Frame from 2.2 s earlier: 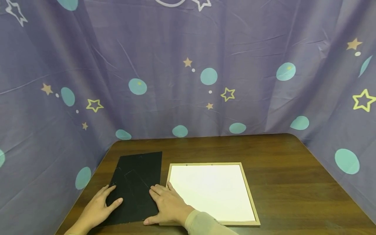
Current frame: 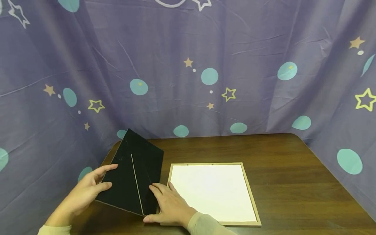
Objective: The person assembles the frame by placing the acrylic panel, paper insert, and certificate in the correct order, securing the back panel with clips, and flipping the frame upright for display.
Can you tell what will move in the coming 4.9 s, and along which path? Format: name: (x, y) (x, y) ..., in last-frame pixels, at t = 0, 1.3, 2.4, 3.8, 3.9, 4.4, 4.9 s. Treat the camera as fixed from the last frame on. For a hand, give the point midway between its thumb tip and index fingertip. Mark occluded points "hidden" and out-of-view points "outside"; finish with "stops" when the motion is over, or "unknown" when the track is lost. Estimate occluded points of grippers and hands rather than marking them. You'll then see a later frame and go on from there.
black back panel with kickstand: (133, 174) (156, 158) (198, 158) (206, 144) (202, 141) (203, 151) (210, 167)
left hand: (111, 174) (121, 163) (162, 157) (180, 164) (175, 162) (166, 164) (169, 169)
right hand: (143, 201) (176, 173) (206, 172) (224, 150) (231, 146) (239, 143) (236, 158)

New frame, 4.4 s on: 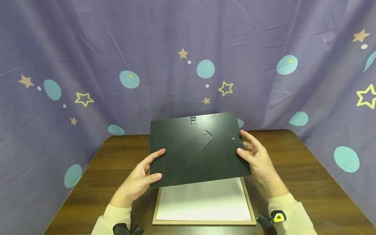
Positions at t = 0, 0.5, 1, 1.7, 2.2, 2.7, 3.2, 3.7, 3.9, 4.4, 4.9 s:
black back panel with kickstand: (197, 149) (204, 166) (206, 180) (203, 187) (203, 188) stops
left hand: (158, 163) (162, 168) (164, 181) (164, 189) (164, 191) (164, 192) (165, 194) stops
right hand: (235, 141) (232, 157) (233, 169) (230, 175) (229, 177) (228, 180) (228, 182) (229, 183) (228, 184) (229, 187) (229, 188)

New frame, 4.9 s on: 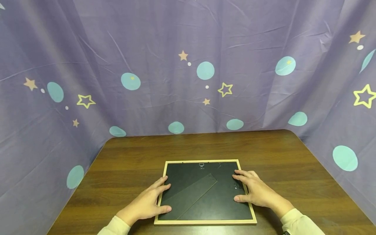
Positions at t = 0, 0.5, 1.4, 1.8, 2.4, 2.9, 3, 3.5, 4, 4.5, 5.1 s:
right hand: (229, 187) (229, 187) (203, 168) (203, 169) (203, 170) (203, 171) (203, 171) (202, 170) (179, 167) stops

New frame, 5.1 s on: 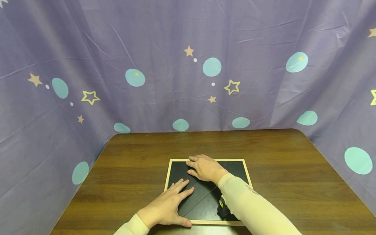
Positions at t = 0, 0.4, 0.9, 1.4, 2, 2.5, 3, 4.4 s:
right hand: (183, 167) (184, 168) (231, 174) (240, 188) stops

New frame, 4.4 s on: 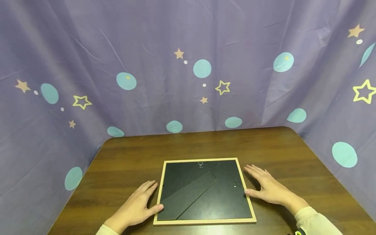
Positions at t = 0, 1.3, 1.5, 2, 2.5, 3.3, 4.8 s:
black back panel with kickstand: (203, 189) (203, 188) (203, 185) (204, 182) (204, 180) (199, 166) (196, 155)
light wooden picture frame: (203, 190) (203, 189) (203, 187) (204, 183) (204, 180) (199, 167) (196, 155)
left hand: (156, 194) (157, 197) (157, 194) (160, 190) (159, 186) (154, 176) (161, 175)
right hand: (241, 179) (234, 182) (235, 179) (236, 177) (236, 177) (230, 165) (228, 156)

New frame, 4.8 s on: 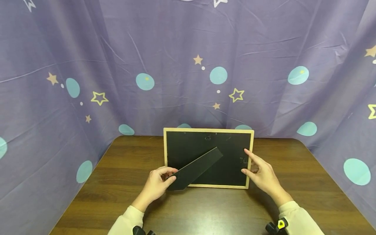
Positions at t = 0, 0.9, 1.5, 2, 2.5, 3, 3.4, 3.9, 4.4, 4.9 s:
black back panel with kickstand: (208, 159) (209, 161) (209, 159) (207, 157) (206, 156) (205, 157) (204, 158) (205, 158) (207, 160) (206, 169)
left hand: (173, 175) (173, 177) (173, 183) (174, 188) (173, 192) (176, 192) (177, 195) (181, 156) (198, 150) (195, 154)
right hand: (239, 161) (247, 141) (248, 144) (247, 148) (242, 152) (241, 154) (241, 155) (244, 155) (244, 159) (232, 175)

